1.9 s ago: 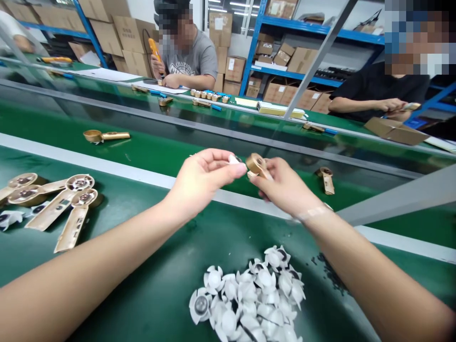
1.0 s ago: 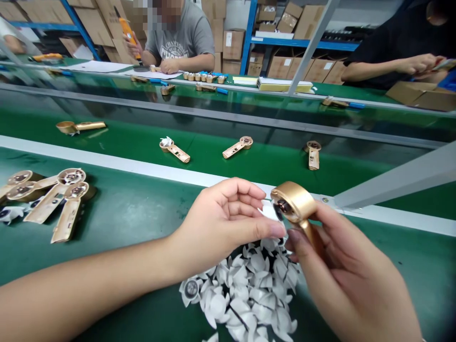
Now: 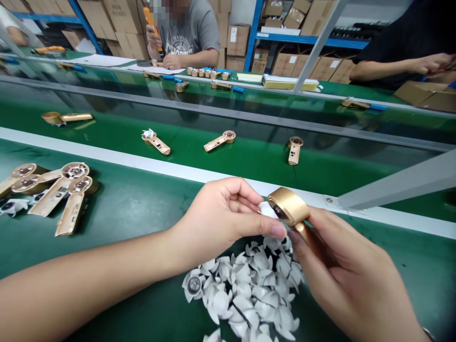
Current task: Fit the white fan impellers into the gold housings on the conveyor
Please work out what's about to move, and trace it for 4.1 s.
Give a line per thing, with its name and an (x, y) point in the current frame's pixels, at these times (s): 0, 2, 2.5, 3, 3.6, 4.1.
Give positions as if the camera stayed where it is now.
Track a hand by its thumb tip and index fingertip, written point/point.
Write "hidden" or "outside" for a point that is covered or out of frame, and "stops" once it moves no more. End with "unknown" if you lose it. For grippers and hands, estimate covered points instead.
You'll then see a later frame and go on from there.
gold fan housing: (292, 211) (256, 153) stops
gold fan housing: (220, 141) (155, 140) hidden hidden (28, 180) (37, 188)
white fan impeller: hidden outside outside (63, 220) (67, 202) (61, 203)
left hand: (294, 233)/(260, 206) (163, 167)/(168, 161) outside (38, 232)/(54, 218) (35, 213)/(55, 214) (34, 204)/(50, 204)
right hand: (296, 234)/(281, 213) (183, 146)/(196, 168) unknown

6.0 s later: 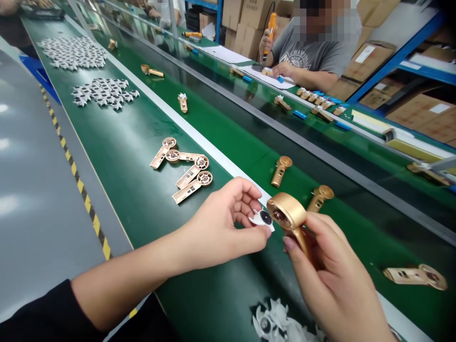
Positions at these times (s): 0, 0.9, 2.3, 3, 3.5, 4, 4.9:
gold fan housing: (291, 217) (314, 240) (312, 189) stops
gold fan housing: (417, 276) (417, 276) (417, 276) (417, 276) (417, 276) (417, 276) (316, 200)
white fan impeller: (262, 219) (302, 253) hidden hidden hidden hidden hidden
white fan impeller: hidden hidden (290, 284) (282, 259) (377, 319) (369, 322) (320, 195)
left hand: (273, 233)/(263, 205) (327, 270)/(291, 244) (293, 299)/(294, 288) (281, 262)/(291, 262) outside/(387, 312) outside/(366, 311) (330, 207)/(322, 193)
right hand: (288, 238)/(283, 220) (319, 277)/(311, 250) outside outside (383, 328)/(379, 329) (379, 330)/(376, 333) (311, 207)/(321, 173)

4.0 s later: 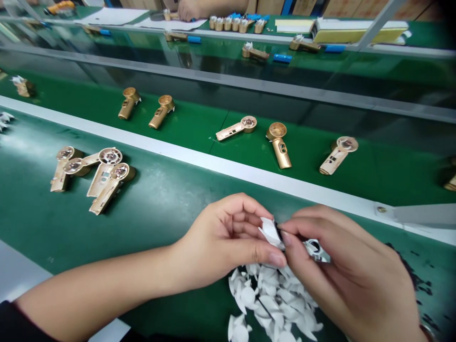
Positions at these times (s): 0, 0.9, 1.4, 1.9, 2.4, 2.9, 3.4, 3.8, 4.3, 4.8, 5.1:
gold fan housing: (237, 127) (221, 129) hidden (207, 207) (302, 151) (200, 113) stops
gold fan housing: (338, 155) (338, 155) (338, 155) (338, 155) (338, 155) (338, 155) (338, 155) (338, 155) (338, 155) (197, 122) (222, 130)
white fan impeller: (271, 233) (168, 124) (226, 191) (227, 197) (300, 134) hidden hidden hidden hidden hidden hidden
white fan impeller: (223, 242) (223, 242) (223, 242) (223, 242) (223, 242) (227, 235) (244, 226) (249, 240) (248, 234) (183, 149) (162, 142)
left hand: (286, 266)/(270, 223) (176, 134)/(176, 121) (235, 223)/(245, 170) (239, 230)/(242, 181) (220, 281)/(241, 220) (222, 242)/(238, 230) (240, 243)/(246, 228) (250, 265)/(252, 240) (255, 256)/(251, 232) (193, 164)/(183, 149) (177, 158)/(170, 141)
right hand: (290, 233)/(285, 237) (222, 144)/(213, 100) (256, 221)/(251, 172) (249, 222)/(248, 181) (296, 129)/(307, 134) (372, 269)/(360, 260) (338, 251)/(333, 250) (267, 239)/(259, 240) (276, 250)/(259, 240) (200, 120)/(197, 104) (217, 147)/(214, 116)

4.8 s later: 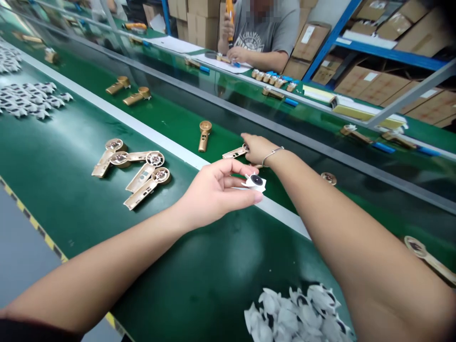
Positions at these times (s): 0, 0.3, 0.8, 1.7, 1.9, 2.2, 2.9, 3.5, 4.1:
gold fan housing: (237, 151) (275, 172) (306, 235) (350, 206) (363, 220) stops
white fan impeller: (256, 182) (248, 175) (285, 227) (332, 200) hidden hidden hidden hidden hidden
white fan impeller: hidden hidden hidden hidden (271, 296) (258, 253) (300, 272) (294, 267) (257, 192)
left hand: (264, 197)/(252, 181) (262, 192)/(251, 175) (289, 249)/(300, 218) (270, 302)/(301, 314) (276, 315)/(294, 310) (260, 266)/(266, 252) (311, 299)/(298, 265) (310, 297)/(289, 261) (265, 196)/(256, 183)
right hand: (239, 150)/(240, 137) (264, 182)/(267, 157) (303, 251)/(301, 208) (349, 211)/(352, 204) (387, 278)/(378, 271) (387, 336)/(375, 326) (322, 291)/(319, 296) (307, 280)/(304, 279) (250, 148)/(249, 126)

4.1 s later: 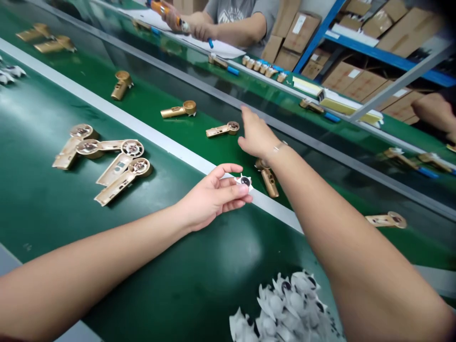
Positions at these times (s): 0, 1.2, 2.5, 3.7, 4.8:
gold fan housing: (223, 129) (292, 224) (291, 179) (206, 126) (206, 126)
white fan impeller: (244, 183) (266, 221) hidden hidden hidden
white fan impeller: hidden hidden hidden (246, 242) (281, 280)
left hand: (251, 188)/(243, 175) (275, 244)/(291, 212) outside/(271, 331) (253, 257)/(252, 243) (293, 338)/(277, 271)
right hand: (238, 139)/(238, 115) (275, 248)/(287, 204) (297, 167)/(305, 173) outside (297, 286)/(292, 302)

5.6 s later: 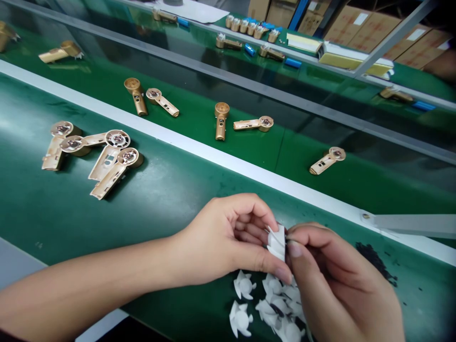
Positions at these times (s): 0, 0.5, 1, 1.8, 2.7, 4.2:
gold fan housing: (162, 102) (162, 102) (162, 102) (162, 102) (131, 132) (164, 152)
white fan impeller: (277, 243) (279, 247) (278, 242) (133, 164) (79, 133) (106, 148)
left hand: (291, 298)/(273, 234) (298, 300)/(274, 236) (296, 290)/(272, 234) (139, 188)/(132, 162) (102, 147)/(70, 131) (119, 159)/(109, 149)
right hand: (295, 243)/(287, 254) (297, 254)/(295, 264) (317, 248)/(313, 252) (111, 87)/(124, 82) (129, 156)/(150, 173) (173, 176)/(178, 183)

